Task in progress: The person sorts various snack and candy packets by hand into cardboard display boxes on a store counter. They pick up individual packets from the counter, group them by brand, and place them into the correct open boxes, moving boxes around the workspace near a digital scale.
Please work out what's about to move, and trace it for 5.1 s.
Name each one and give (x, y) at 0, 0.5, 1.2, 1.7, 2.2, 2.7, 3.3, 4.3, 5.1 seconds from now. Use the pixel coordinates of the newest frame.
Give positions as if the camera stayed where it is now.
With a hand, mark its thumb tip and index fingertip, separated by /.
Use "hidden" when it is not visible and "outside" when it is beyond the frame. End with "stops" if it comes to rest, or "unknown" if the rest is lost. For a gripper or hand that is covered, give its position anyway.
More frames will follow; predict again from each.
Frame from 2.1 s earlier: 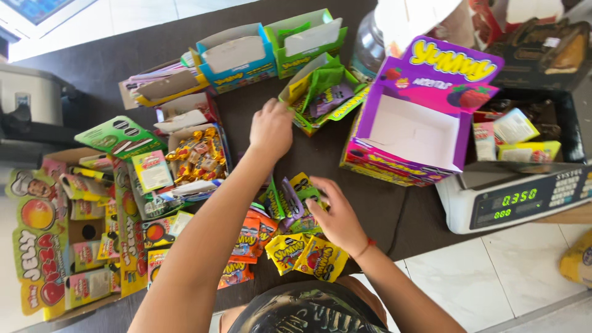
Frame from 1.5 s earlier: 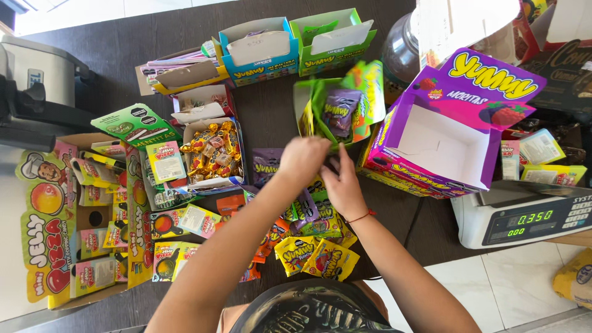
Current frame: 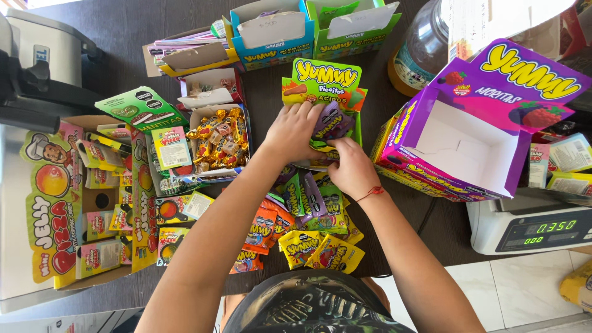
green Yummy Piecitos box: (322, 116) (321, 127) (324, 103) (323, 90) (323, 90) (323, 90) (351, 103) (336, 107) (336, 107)
green Yummy Animalitos box: (353, 31) (353, 31) (353, 31) (353, 31) (353, 31) (353, 31) (353, 31) (345, 10) outside
bunch of mixed candy packets: (328, 128) (330, 136) (323, 112) (270, 201) (260, 204) (253, 195) (253, 193) (232, 192) (232, 192)
bunch of green candy packets: hidden hidden hidden hidden hidden hidden (338, 10) (338, 10) outside
left hand: (323, 160)/(321, 103) (327, 143)/(326, 125) (315, 113)/(306, 108) (257, 202)/(250, 197) (262, 221)/(243, 191) (278, 230)/(262, 198) (285, 218)/(284, 191) (283, 196)/(287, 164) (274, 180)/(274, 141)
right hand: (335, 163)/(328, 141) (335, 151)/(347, 126) (324, 150)/(367, 122) (323, 182)/(345, 150) (274, 234)/(270, 201) (312, 178)/(313, 149) (332, 141)/(322, 126) (310, 48)/(313, 50) outside

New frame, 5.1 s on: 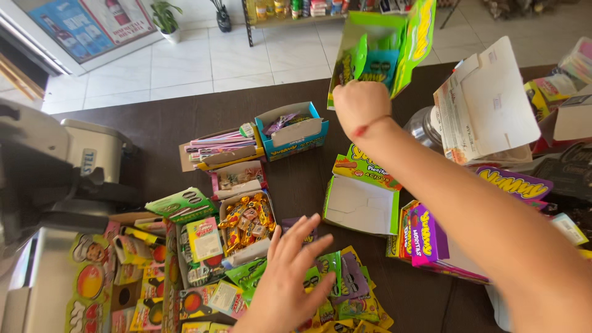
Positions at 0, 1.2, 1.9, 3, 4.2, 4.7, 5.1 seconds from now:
green Yummy Animalitos box: (379, 54) outside outside (347, 269) (370, 189) stops
bunch of green candy packets: (372, 63) outside outside (347, 323) hidden hidden hidden
bunch of blue candy packets: hidden hidden hidden hidden (297, 114) (296, 125) (306, 124)
left hand: (333, 275)/(331, 239) outside/(280, 329) outside (294, 300)/(282, 271) (281, 161)/(263, 124) (272, 154)/(272, 151) (288, 154)/(288, 158)
right hand: (359, 109)/(350, 111) outside outside/(324, 314) (344, 297)/(350, 289) unknown

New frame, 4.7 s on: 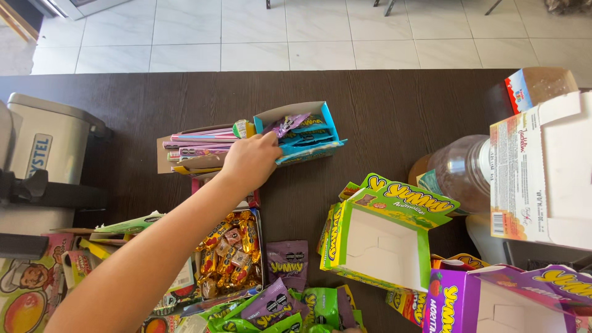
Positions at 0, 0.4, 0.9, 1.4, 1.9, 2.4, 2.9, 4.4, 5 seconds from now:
blue Yummy Pececitos box: (300, 134) (312, 133) (300, 171) outside outside outside outside outside outside
bunch of green candy packets: hidden hidden (323, 321) outside stops
bunch of blue candy packets: (305, 132) (318, 130) (297, 168) outside outside outside outside outside outside
purple Yummy candy packet: (289, 124) (297, 128) (294, 155) outside outside outside outside outside outside
left hand: (272, 164)/(272, 160) (291, 165)/(290, 169) (254, 199)/(267, 191) outside outside outside outside outside outside

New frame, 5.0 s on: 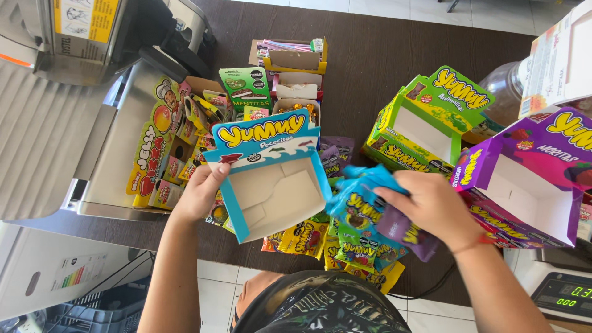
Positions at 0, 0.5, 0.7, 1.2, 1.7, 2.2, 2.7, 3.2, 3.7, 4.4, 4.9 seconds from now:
green Yummy Piecitos box: (393, 163) (393, 163) (393, 163) (393, 163) (381, 152) (378, 136) (378, 138) (391, 134) stops
green Yummy Animalitos box: (424, 122) (424, 122) (424, 122) (426, 120) (419, 126) (409, 101) (410, 101) (395, 129) stops
blue Yummy Pececitos box: (271, 180) (288, 168) (295, 116) (251, 113) (255, 132) (262, 136) (263, 143) (295, 149) (431, 66) (441, 68) (420, 84)
purple Yummy candy packet: (407, 231) (379, 223) (387, 224) (419, 260) stops
left hand: (227, 159)/(243, 176) (240, 147)/(257, 153) (260, 125)/(275, 118) (219, 122)/(233, 103) (221, 140)/(231, 121) (224, 144)/(229, 126) (225, 150)/(230, 132) (245, 153)/(260, 152) (393, 24)/(404, 27) (398, 65)/(389, 52) (383, 90)/(373, 73)
right hand: (378, 184)/(401, 200) (366, 179)/(374, 163) (399, 188)/(404, 170) (412, 157)/(402, 142) (404, 160)/(391, 151) (401, 134)/(388, 127) (404, 138)/(391, 127) (400, 138)/(405, 120) (472, 128)/(490, 103) (464, 123)/(472, 114) (443, 133)/(453, 125)

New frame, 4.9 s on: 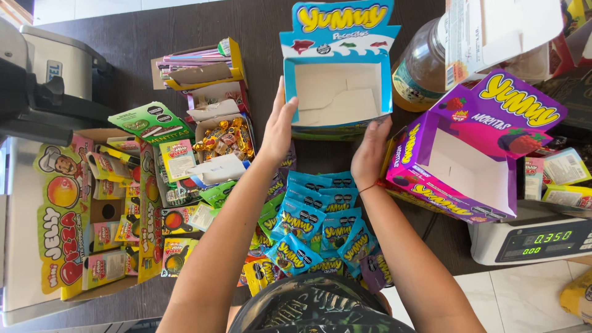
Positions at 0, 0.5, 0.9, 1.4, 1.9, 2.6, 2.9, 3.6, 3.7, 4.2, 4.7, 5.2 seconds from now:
blue Yummy Pececitos box: (337, 76) (311, 88) stops
bunch of blue candy packets: (316, 220) (316, 220) (324, 215) (320, 169) (319, 176) (319, 176) (319, 176) (319, 176) (319, 176) (313, 181) (309, 188) (335, 196)
purple Yummy candy packet: (376, 271) (376, 271) (366, 271) (358, 215) (381, 213) stops
left hand: (296, 96)/(283, 75) (280, 128)/(257, 104) (306, 271)/(309, 238) (312, 228)/(308, 196) (281, 255)/(272, 223) (276, 265)/(267, 233) (275, 259)/(270, 229) (274, 258)/(267, 237) (271, 253)/(265, 232) (285, 157)/(266, 129) (311, 154)/(292, 137) (319, 167)/(322, 129)
right hand: (374, 124)/(385, 108) (357, 157)/(372, 135) (351, 281)/(358, 244) (351, 217)/(357, 183) (329, 241)/(338, 207) (325, 249)/(328, 219) (326, 250)/(330, 219) (328, 256)/(336, 221) (330, 256)/(342, 220) (343, 169)/(364, 143) (319, 157)/(340, 138) (368, 201)/(380, 174)

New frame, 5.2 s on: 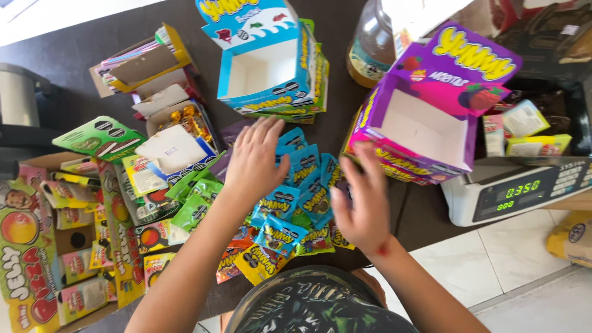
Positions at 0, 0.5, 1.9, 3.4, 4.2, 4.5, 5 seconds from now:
purple Yummy Moritas box: (427, 113) (419, 111) (252, 164) (289, 102) stops
purple Yummy candy packet: (344, 192) (344, 192) (344, 192) (353, 208) (289, 110) (292, 106) (295, 117)
purple Yummy candy packet: (235, 132) (235, 132) hidden (255, 143) (249, 139) (266, 117) (290, 124)
left hand: (286, 160)/(281, 121) (367, 139)/(358, 100) (194, 202)/(194, 176) (251, 121)/(249, 114) (226, 138)/(240, 135) (255, 108)/(259, 109) (288, 106)/(291, 100)
right hand: (335, 187)/(342, 158) (414, 190)/(435, 169) (333, 110)/(319, 98) (361, 204)/(354, 203) (301, 92)/(293, 91) (300, 103)/(300, 86) (304, 99)/(297, 87)

